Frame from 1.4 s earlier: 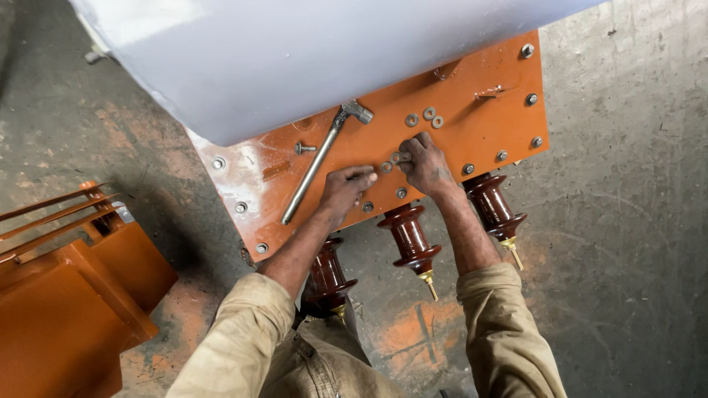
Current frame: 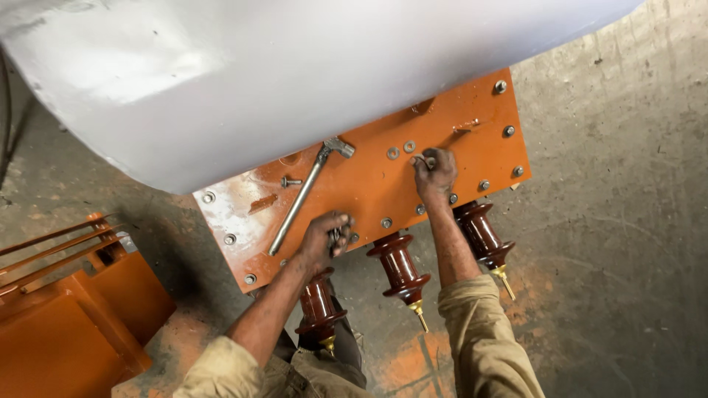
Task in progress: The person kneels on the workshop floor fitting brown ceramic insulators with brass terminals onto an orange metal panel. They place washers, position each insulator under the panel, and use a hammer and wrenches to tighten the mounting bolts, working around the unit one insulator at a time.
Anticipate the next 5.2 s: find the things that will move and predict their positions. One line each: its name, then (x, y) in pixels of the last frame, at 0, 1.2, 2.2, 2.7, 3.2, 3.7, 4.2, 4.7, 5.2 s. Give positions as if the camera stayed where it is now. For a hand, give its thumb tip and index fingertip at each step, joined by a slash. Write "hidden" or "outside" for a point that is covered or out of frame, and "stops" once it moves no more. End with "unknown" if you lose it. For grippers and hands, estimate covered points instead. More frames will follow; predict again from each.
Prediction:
steel open-ended wrench: hidden outside outside outside outside (114, 387) (156, 284) (211, 212) (220, 231)
steel open-ended wrench: hidden outside outside outside outside outside (60, 311) (165, 166) (167, 178)
short steel bolt: (335, 237) (223, 323) hidden hidden hidden hidden hidden hidden hidden
flat steel washer: (335, 233) (222, 323) hidden hidden hidden hidden hidden hidden hidden
left hand: (344, 217)/(348, 224) (213, 303)/(240, 282) outside outside outside outside (79, 292)/(94, 284) (184, 166)/(201, 173) (191, 188)/(208, 202)
right hand: (414, 157)/(424, 151) (265, 260)/(268, 254) outside outside outside (163, 347)/(162, 344) (165, 296)/(171, 301) (219, 222)/(224, 221) (222, 238)/(225, 236)

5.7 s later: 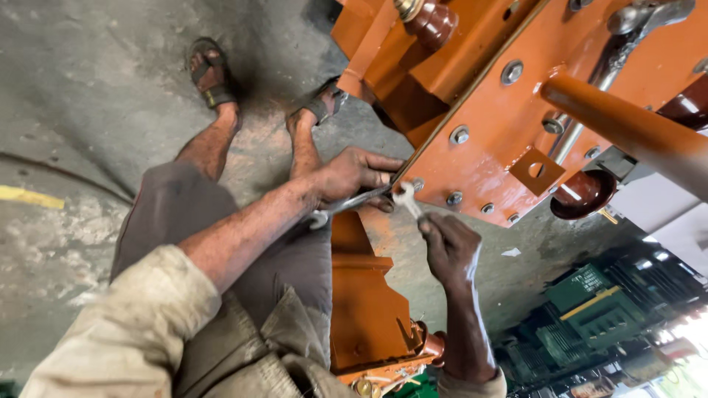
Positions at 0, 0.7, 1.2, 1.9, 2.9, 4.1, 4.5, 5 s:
steel open-ended wrench: (418, 214) (432, 224) (422, 218) (474, 162) (396, 233) (471, 233) (443, 223) (430, 216)
steel open-ended wrench: (354, 201) (371, 218) (374, 218) hidden hidden hidden hidden hidden
left hand: (388, 177)/(406, 168) (395, 188)/(410, 183) (395, 194)/(414, 180) (436, 196)/(416, 180) (419, 188)/(415, 183) (416, 198)/(419, 177) (427, 202)/(418, 181) (427, 191)/(417, 176)
right hand: (424, 224)/(425, 217) (434, 228)/(433, 225) (418, 222)/(421, 216) (530, 105)/(529, 98) (360, 272)/(360, 249) (521, 238)/(517, 240) (466, 241)/(461, 241) (433, 231)/(422, 236)

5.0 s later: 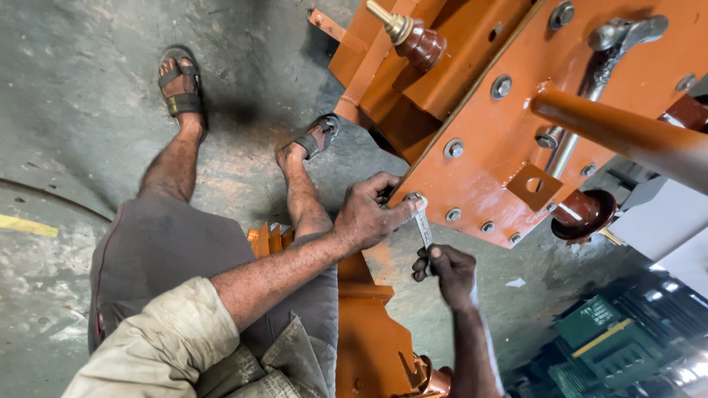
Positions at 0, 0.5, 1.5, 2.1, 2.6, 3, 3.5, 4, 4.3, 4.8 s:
steel open-ended wrench: (426, 235) (379, 235) (420, 236) (422, 253) (404, 258) (391, 262) (373, 267) (405, 269) (385, 260) (383, 253)
steel open-ended wrench: hidden hidden (362, 238) (385, 222) hidden hidden hidden (358, 253) (358, 254) (345, 218)
left hand: (420, 205)/(410, 192) (400, 233)/(420, 212) (390, 219)/(407, 188) (403, 235)/(420, 198) (408, 229)/(420, 208) (403, 139)/(404, 164) (393, 228)/(409, 215) (386, 225)/(403, 223) (383, 238)/(404, 225) (397, 253)/(415, 244)
right hand: (429, 250)/(418, 257) (359, 226)/(344, 262) (432, 248)/(426, 242) (419, 264)/(412, 290) (419, 189)/(401, 194) (459, 135)/(448, 132) (358, 282)/(349, 272) (400, 281)/(384, 288) (381, 279)/(356, 289) (370, 260)/(349, 284)

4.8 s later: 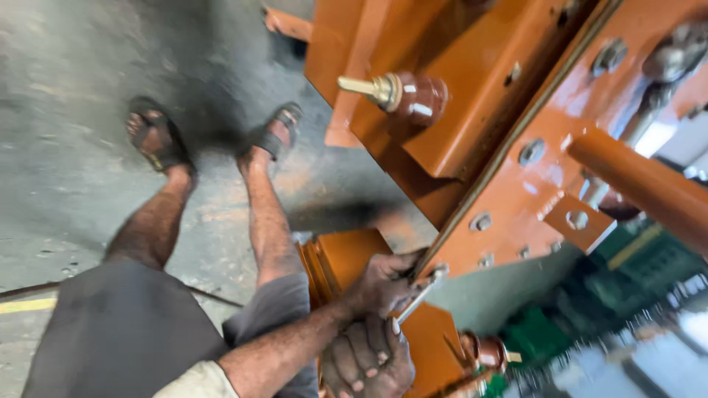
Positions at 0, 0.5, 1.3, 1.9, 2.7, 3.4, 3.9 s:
steel open-ended wrench: (410, 306) (447, 371) (498, 291) (474, 236) (463, 250) (431, 251) (455, 263)
steel open-ended wrench: (360, 254) (340, 219) (404, 196) (363, 200) (383, 229) (378, 222) (386, 217)
left hand: (422, 278)/(439, 263) (356, 220)/(363, 216) (444, 174)/(446, 187) (401, 187)/(397, 179) (430, 206)/(436, 211) (427, 201)/(431, 198) (429, 200)/(428, 208)
right hand: (399, 318)/(383, 351) (486, 306)/(440, 309) (473, 304)/(431, 299) (481, 256)/(478, 251) (475, 270)/(464, 271) (463, 235)/(432, 219) (467, 277)/(452, 287)

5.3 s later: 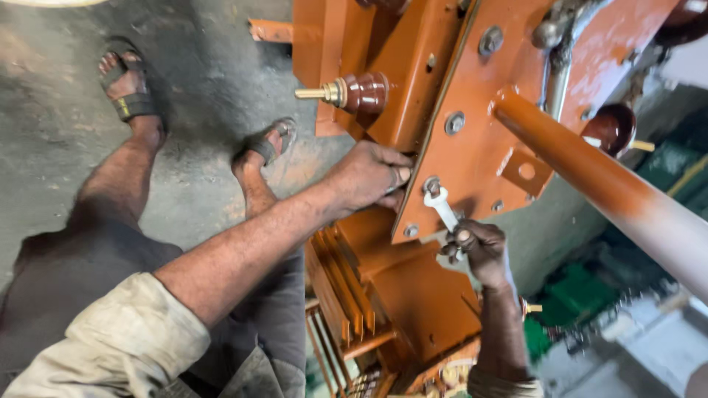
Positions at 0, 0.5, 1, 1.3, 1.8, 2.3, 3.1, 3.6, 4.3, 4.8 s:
steel open-ended wrench: (449, 220) (460, 201) (418, 206) (374, 211) (454, 205) (471, 191) (437, 218) (434, 248) (436, 240) (422, 217)
steel open-ended wrench: (371, 195) (372, 190) (370, 193) (369, 195) (368, 199) (374, 196) (384, 207) (386, 208) (389, 208) (381, 208)
left hand: (406, 172)/(414, 175) (406, 166)/(417, 164) (409, 182)/(423, 177) (429, 187)/(437, 186) (407, 167)/(422, 156) (407, 168)/(422, 153) (419, 174)/(429, 157) (433, 211)/(443, 201) (415, 179)/(424, 162) (403, 201)/(425, 157)
right hand: (460, 234)/(452, 239) (465, 210)/(457, 224) (431, 163)/(431, 182) (346, 251)/(326, 254) (466, 218)/(454, 224) (483, 201)/(472, 205) (446, 232)/(426, 238) (408, 243)/(401, 262) (436, 253)/(407, 265) (431, 231)/(400, 253)

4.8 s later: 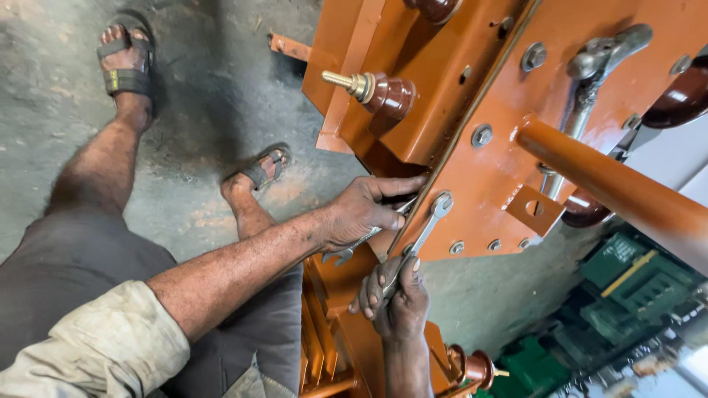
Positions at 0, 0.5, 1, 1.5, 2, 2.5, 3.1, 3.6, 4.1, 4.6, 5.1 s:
steel open-ended wrench: (416, 247) (438, 252) (363, 231) (427, 257) (414, 254) (426, 260) (368, 231) (416, 259) (425, 267) (402, 179) (413, 257)
steel open-ended wrench: (374, 230) (417, 252) (381, 247) (371, 233) (374, 237) (423, 259) (401, 235) (374, 225) (391, 239) (380, 229) (369, 218)
left hand: (399, 226)/(427, 186) (408, 269)/(436, 239) (408, 228)/(423, 210) (407, 202)/(423, 185) (410, 215)/(427, 196) (416, 267)/(432, 252) (409, 258)/(426, 231) (389, 237)/(425, 188) (383, 257)/(429, 225) (388, 238)/(426, 191) (378, 236)/(430, 190)
right hand: (423, 263)/(386, 283) (422, 221)/(397, 234) (352, 266)/(320, 279) (432, 270)/(403, 289) (412, 272)/(380, 293) (439, 226)/(426, 229) (364, 253)/(339, 267) (420, 275)/(386, 292) (384, 279)/(382, 285) (416, 152)/(405, 163) (418, 276)/(384, 296)

